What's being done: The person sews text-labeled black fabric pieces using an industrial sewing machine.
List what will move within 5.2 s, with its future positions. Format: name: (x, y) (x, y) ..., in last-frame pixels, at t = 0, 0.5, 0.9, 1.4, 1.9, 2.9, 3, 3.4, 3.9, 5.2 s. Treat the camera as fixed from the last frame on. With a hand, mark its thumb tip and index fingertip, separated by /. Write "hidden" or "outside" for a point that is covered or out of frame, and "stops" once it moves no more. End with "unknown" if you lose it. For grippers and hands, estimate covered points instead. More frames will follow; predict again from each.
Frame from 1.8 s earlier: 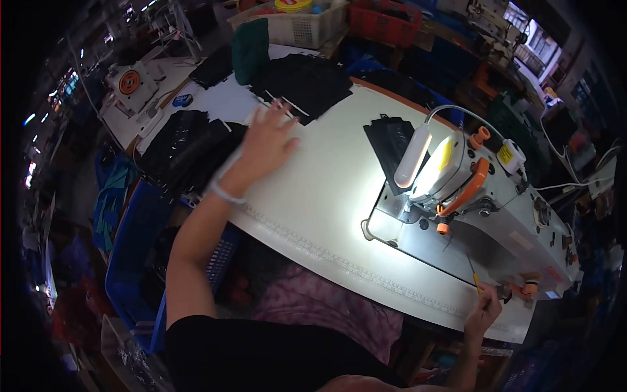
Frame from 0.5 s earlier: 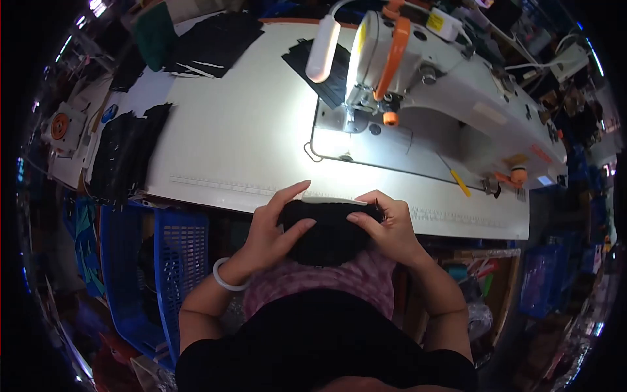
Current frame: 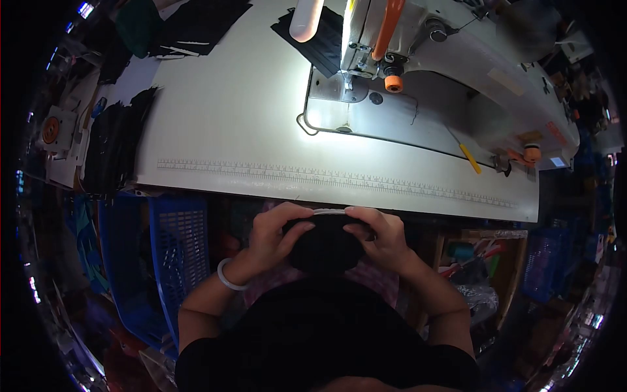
black fabric piece with lettering: (317, 41) (317, 41) (317, 41) (317, 41) (317, 41) (317, 41) (317, 41) (357, 13) (302, 6) (219, 11)
black fabric piece with lettering: (325, 242) (329, 240) (321, 174) (315, 169) (317, 157) (321, 133) (322, 128) (325, 126) (325, 126) (320, 114)
metal thread snips: (380, 197) (378, 205) (375, 172) (370, 137) (362, 126) (371, 116) hidden hidden hidden (369, 163)
left hand: (309, 227)/(310, 212) (314, 218)/(304, 215) (327, 132)/(316, 116) (337, 148)/(347, 114) (337, 130)/(345, 98) (338, 98)/(337, 79) (335, 91)/(331, 73) (326, 24)/(312, 14) outside (332, 157)/(347, 137)
right hand: (346, 229)/(350, 210) (347, 219)/(348, 209) (352, 130)/(354, 113) (368, 126)/(363, 112) (376, 116)/(357, 105) (384, 120)/(365, 98) (393, 122)/(383, 105) (410, 78)/(409, 62) (409, 95)/(412, 80) (374, 153)/(362, 141)

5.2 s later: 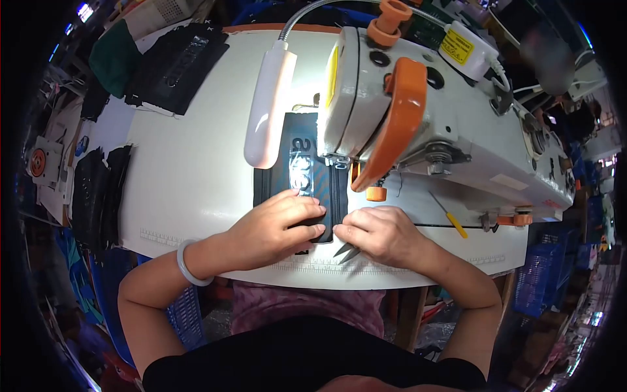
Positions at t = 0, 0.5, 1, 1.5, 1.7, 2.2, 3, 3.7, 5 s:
black fabric piece with lettering: (301, 178) (304, 135) (303, 114) (289, 119) (265, 187) (264, 183) (265, 178) (264, 155) (300, 223)
metal thread snips: (348, 252) (350, 212) (350, 204) (350, 205) (351, 205) (353, 219) (351, 211) (359, 204) (353, 211)
left hand: (310, 248)/(324, 230) (307, 195)/(317, 183) (306, 168)/(317, 161) (303, 179)/(312, 169) (304, 200)/(316, 187) (304, 213)/(319, 193) (308, 208)/(322, 199) (308, 178)/(318, 167) (309, 197)/(323, 179)
right hand: (354, 239)/(341, 230) (348, 200)/(338, 181) (341, 199)/(342, 166) (345, 198)/(335, 169) (352, 200)/(334, 173) (363, 205)/(335, 183) (368, 200)/(336, 180) (361, 198)/(350, 177) (365, 198)/(333, 187)

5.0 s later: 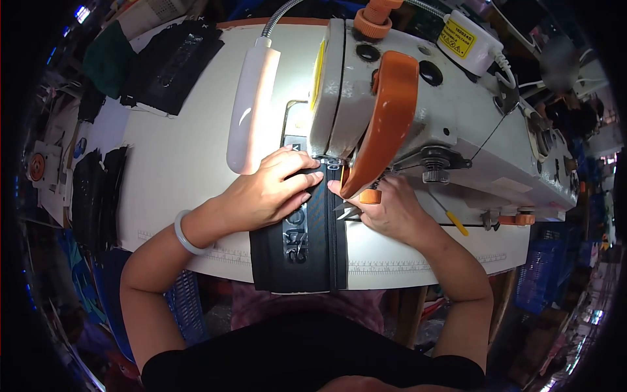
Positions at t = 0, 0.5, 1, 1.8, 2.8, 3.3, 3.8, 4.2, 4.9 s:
black fabric piece with lettering: (297, 220) (295, 214) (296, 166) (282, 118) (265, 146) (269, 120) (306, 92) (300, 88) (300, 88)
metal thread snips: (349, 211) (346, 218) (349, 241) (350, 201) (351, 216) hidden hidden hidden (357, 294)
left hand: (304, 197)/(318, 178) (306, 262)/(312, 220) (308, 216)/(309, 167) (299, 149)/(299, 108) (309, 155)/(310, 136) (316, 141)/(328, 115) (326, 115)/(338, 96) (132, 159)/(124, 142) (87, 211)/(89, 212)
right hand: (362, 196)/(328, 186) (354, 203)/(333, 192) (350, 225)/(336, 218) (360, 197)/(336, 166) (364, 206)/(330, 189) (592, 202)/(582, 194) (553, 214)/(550, 213) (522, 237)/(514, 226) (323, 276)/(321, 277)

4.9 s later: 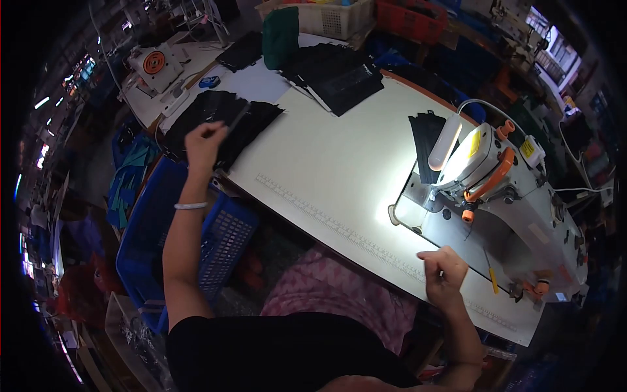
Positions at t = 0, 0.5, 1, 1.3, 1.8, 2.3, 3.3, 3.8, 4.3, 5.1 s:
black fabric piece with lettering: (208, 125) (206, 127) (375, 242) (382, 289) (375, 301) (376, 304) (389, 244) (393, 232) (392, 231) (402, 214)
metal thread snips: (442, 274) (419, 274) (428, 248) (423, 297) hidden hidden (429, 244) (430, 232) (433, 237) hidden
left hand: (224, 126)/(222, 129) (193, 117)/(192, 120) (360, 235)/(364, 220) (368, 270)/(377, 246) (362, 295)/(373, 287) (367, 300)/(366, 294) (405, 242)/(427, 220) (415, 228)/(431, 206) (416, 224)/(426, 206) (428, 189)/(431, 174)
right hand: (426, 255)/(423, 257) (397, 258)/(395, 258) (402, 238)/(404, 231) (407, 286)/(416, 276) (389, 307)/(393, 300) (390, 308)/(398, 300) (434, 236)/(433, 223) (443, 230)/(434, 212) (443, 232)/(432, 216) (448, 236)/(451, 218)

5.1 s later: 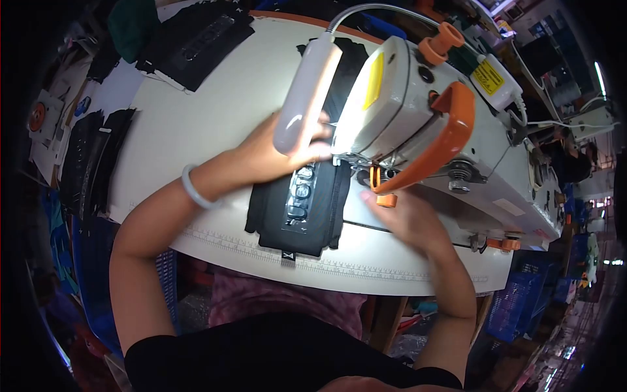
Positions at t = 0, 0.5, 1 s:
black fabric piece with lettering: (341, 76) (369, 63) (215, 49)
left hand: (325, 154)/(326, 131) (347, 78)/(341, 61) (196, 37)/(199, 20)
right hand: (373, 205)/(373, 178) (391, 151)/(401, 129) (403, 184)/(410, 166)

